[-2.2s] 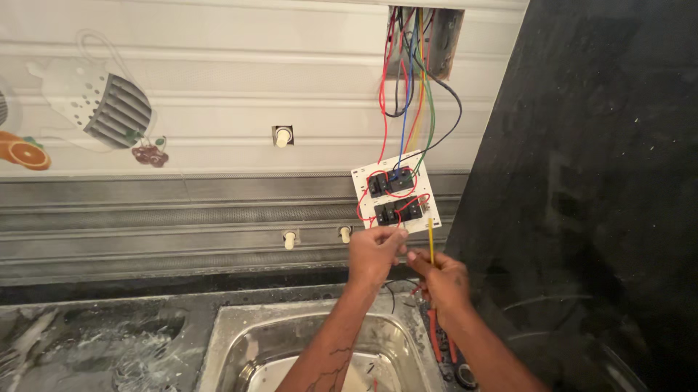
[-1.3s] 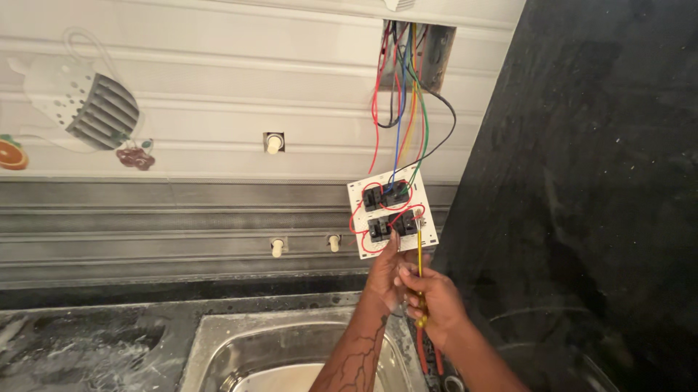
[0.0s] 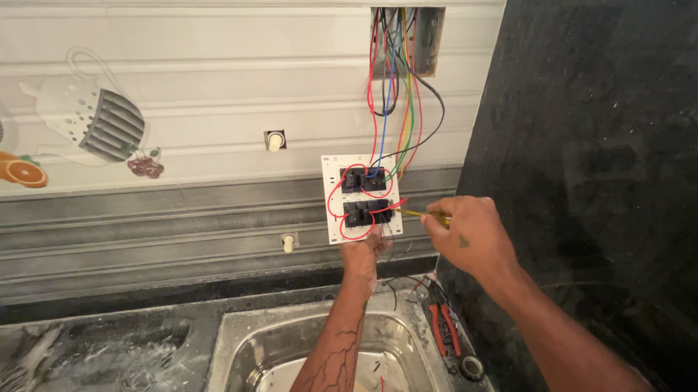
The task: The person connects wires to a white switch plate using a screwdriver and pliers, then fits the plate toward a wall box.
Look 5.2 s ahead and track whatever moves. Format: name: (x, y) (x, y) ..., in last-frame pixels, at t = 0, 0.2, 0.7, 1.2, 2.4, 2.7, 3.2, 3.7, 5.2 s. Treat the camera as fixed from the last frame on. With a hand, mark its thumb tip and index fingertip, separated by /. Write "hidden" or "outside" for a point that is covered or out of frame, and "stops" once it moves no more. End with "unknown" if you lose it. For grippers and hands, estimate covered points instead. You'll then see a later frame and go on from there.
white switch plate: (362, 198) (361, 198) (364, 197) (361, 197) (367, 198) (366, 197) (365, 198) (382, 199) (385, 205)
yellow screwdriver: (431, 217) (428, 214) (418, 209) (415, 209) (418, 203) (417, 206) (439, 199) (439, 193) (460, 228)
red jumper wire pair: (388, 208) (388, 208) (388, 208) (388, 208) (388, 208) (388, 208) (388, 208) (406, 206) (425, 251)
left hand: (381, 223)/(372, 209) (380, 223)/(373, 210) (380, 224)/(374, 212) (378, 223)/(369, 208) (383, 229)/(375, 212) (382, 226)/(374, 211) (381, 225)/(377, 216) (392, 233)/(386, 220) (414, 259)/(417, 251)
right hand: (424, 216)/(429, 207) (421, 215)/(426, 205) (413, 210)/(428, 213) (416, 214)/(435, 217) (419, 196)/(432, 196) (422, 205)/(438, 208) (451, 217)/(449, 208) (420, 206)/(423, 206) (437, 243)/(429, 237)

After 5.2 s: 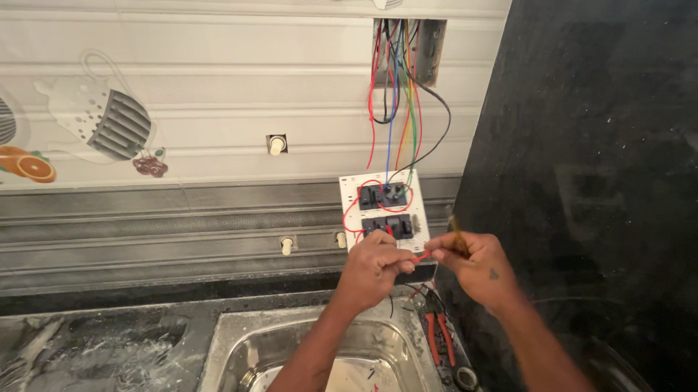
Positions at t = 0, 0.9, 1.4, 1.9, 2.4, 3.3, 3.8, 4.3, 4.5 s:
yellow screwdriver: (458, 237) (438, 244) (450, 253) (442, 263) (447, 264) (449, 260) (450, 261) (434, 300) (447, 286)
red jumper wire pair: (414, 258) (391, 252) (382, 246) (395, 231) (395, 245) (392, 255) (396, 259) (397, 260) (406, 265)
left hand: (410, 266)/(413, 258) (383, 261)/(390, 263) (374, 257)/(380, 257) (392, 231)/(395, 236) (411, 248)/(411, 246) (413, 259)/(414, 264) (412, 268)/(413, 261) stops
right hand: (434, 251)/(427, 245) (407, 247)/(405, 266) (424, 252)/(419, 257) (417, 269)/(429, 266) (435, 264)/(432, 249) (427, 262)/(426, 250) (425, 264)/(421, 269) (427, 275)/(420, 264) (428, 269)/(444, 284)

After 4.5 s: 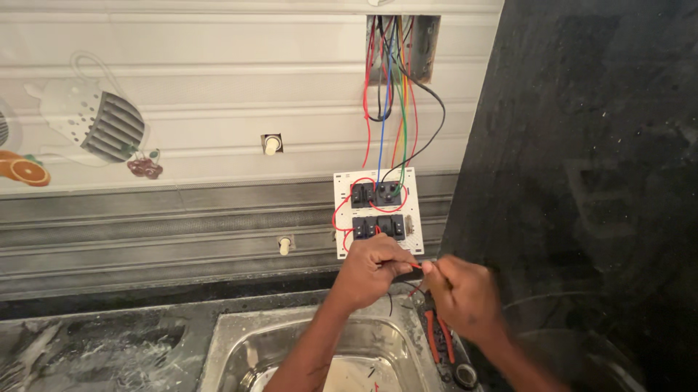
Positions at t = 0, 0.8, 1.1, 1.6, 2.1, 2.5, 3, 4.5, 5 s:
white switch plate: (377, 212) (381, 212) (378, 212) (386, 212) (376, 212) (383, 212) (379, 212) (386, 213) (393, 213)
yellow screwdriver: (445, 283) (447, 283) (456, 284) (444, 306) (441, 308) (452, 298) (450, 292) (465, 267) (453, 274)
left hand: (408, 270)/(412, 263) (410, 270)/(413, 267) (408, 267)/(411, 263) (413, 272)/(417, 268) (405, 269)/(408, 266) (408, 272)/(411, 270) (405, 268)/(406, 266) (420, 267)/(418, 259) (424, 259)/(427, 259)
right hand: (426, 266)/(442, 281) (422, 273)/(433, 281) (419, 286)/(427, 264) (428, 280)/(438, 272) (415, 293)/(429, 258) (429, 269)/(427, 285) (422, 276)/(419, 271) (435, 254)/(427, 259) (424, 265)/(419, 274)

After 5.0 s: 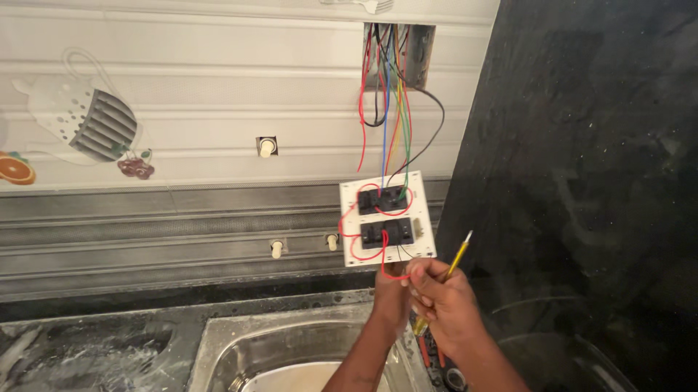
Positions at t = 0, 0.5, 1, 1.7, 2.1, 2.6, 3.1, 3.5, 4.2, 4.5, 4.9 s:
white switch plate: (386, 218) (375, 219) (362, 216) stops
yellow screwdriver: (445, 279) (461, 285) (437, 248) (432, 242) (427, 233) (416, 224) (406, 218) (405, 221) (399, 227) (408, 223) (452, 278)
left hand: (415, 264)/(418, 264) (383, 242)/(377, 225) (377, 242)/(367, 221) (374, 243)/(367, 223) (373, 242)/(368, 225) (372, 242)/(366, 222) (370, 242)/(365, 223) (369, 240)/(364, 219) (368, 240)/(365, 223) stops
right hand: (416, 270)/(411, 278) (435, 260)/(430, 274) (440, 265)/(435, 238) (424, 248)/(429, 234) (417, 232)/(426, 227) (394, 229)/(411, 219) (398, 222)/(415, 218) (409, 228)/(411, 223) (404, 222)/(416, 222) (414, 227)/(411, 223) (410, 292)/(421, 290)

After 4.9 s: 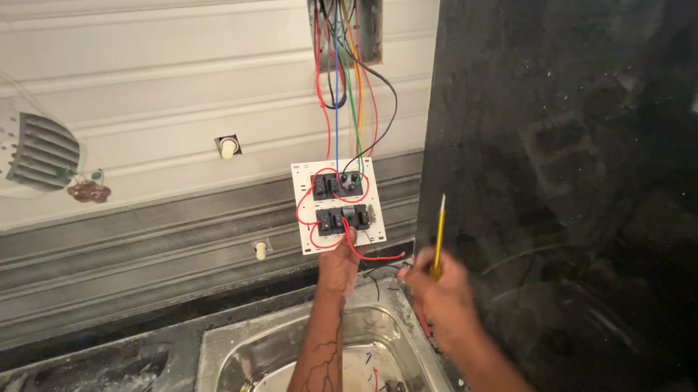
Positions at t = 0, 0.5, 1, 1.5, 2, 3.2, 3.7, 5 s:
yellow screwdriver: (438, 248) (419, 239) (402, 227) (390, 225) (400, 216) (394, 210) stops
red jumper wire pair: (363, 257) (369, 243) (371, 243) (369, 242) (370, 239) (374, 240) (374, 239) (375, 232)
left hand: (353, 226)/(347, 214) (344, 229)/(343, 213) (352, 237)/(351, 219) (350, 238)/(351, 220) (351, 241)/(349, 220) (361, 238)/(360, 219) (361, 239)/(350, 217) (359, 232)/(350, 211)
right hand: (400, 269)/(411, 265) (379, 231)/(383, 238) (385, 226)/(388, 217) (380, 224)/(384, 224) (377, 220)/(376, 213) (382, 218)/(378, 215) (379, 217)/(377, 216) (395, 217)/(405, 207)

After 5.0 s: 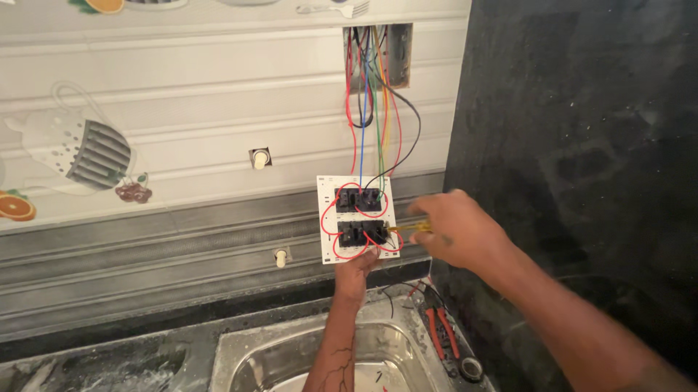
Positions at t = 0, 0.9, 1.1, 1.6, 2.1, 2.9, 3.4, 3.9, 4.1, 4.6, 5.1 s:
yellow screwdriver: (419, 226) (403, 223) (400, 222) (400, 220) (406, 215) (400, 215) (400, 213) (397, 217) (414, 213) (411, 217) (403, 226)
right hand: (414, 234)/(424, 225) (422, 232)/(432, 224) (421, 228)/(409, 213) (413, 229)/(418, 218) (408, 225)/(405, 206) (414, 212)/(401, 199) (409, 215)/(410, 201) (409, 221)/(427, 208) (412, 220)/(428, 210) (423, 223)/(422, 207) (425, 230)/(419, 217)

